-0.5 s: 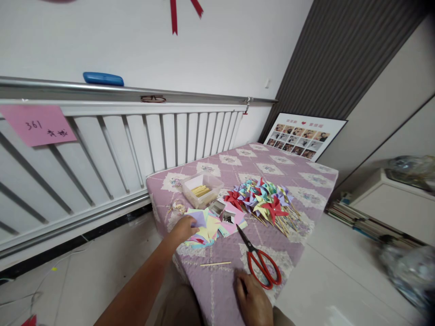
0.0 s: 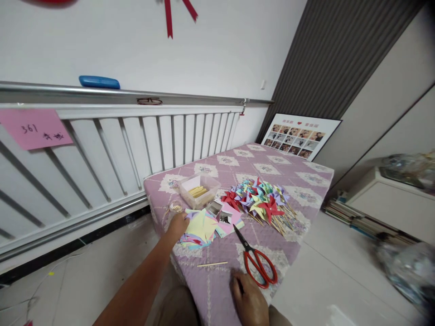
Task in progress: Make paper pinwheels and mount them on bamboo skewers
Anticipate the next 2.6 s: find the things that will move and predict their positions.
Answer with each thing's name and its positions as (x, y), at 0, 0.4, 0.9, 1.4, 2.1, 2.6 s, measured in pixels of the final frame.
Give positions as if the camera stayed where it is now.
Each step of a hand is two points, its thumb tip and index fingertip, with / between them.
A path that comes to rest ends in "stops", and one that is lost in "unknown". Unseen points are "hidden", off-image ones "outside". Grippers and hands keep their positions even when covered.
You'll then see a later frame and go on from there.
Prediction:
light purple paper square: (197, 217) (199, 214) (235, 310) outside outside (207, 309)
right hand: (234, 278)/(232, 277) (234, 279)/(231, 277) (253, 314)/(243, 302) outside/(262, 322) outside (262, 296)/(262, 301)

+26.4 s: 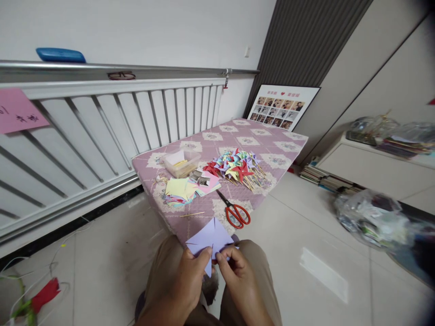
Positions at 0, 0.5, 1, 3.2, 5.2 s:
light purple paper square: (211, 242) (211, 244) (214, 253) (209, 241) (211, 244)
left hand: (213, 247)/(215, 253) (209, 251)/(215, 255) (209, 257)/(211, 252) (207, 243)/(211, 237) (208, 249)/(211, 240)
right hand: (218, 253)/(220, 264) (217, 255)/(219, 267) (220, 253)/(217, 245) (218, 247)/(216, 244) (218, 249)/(219, 260)

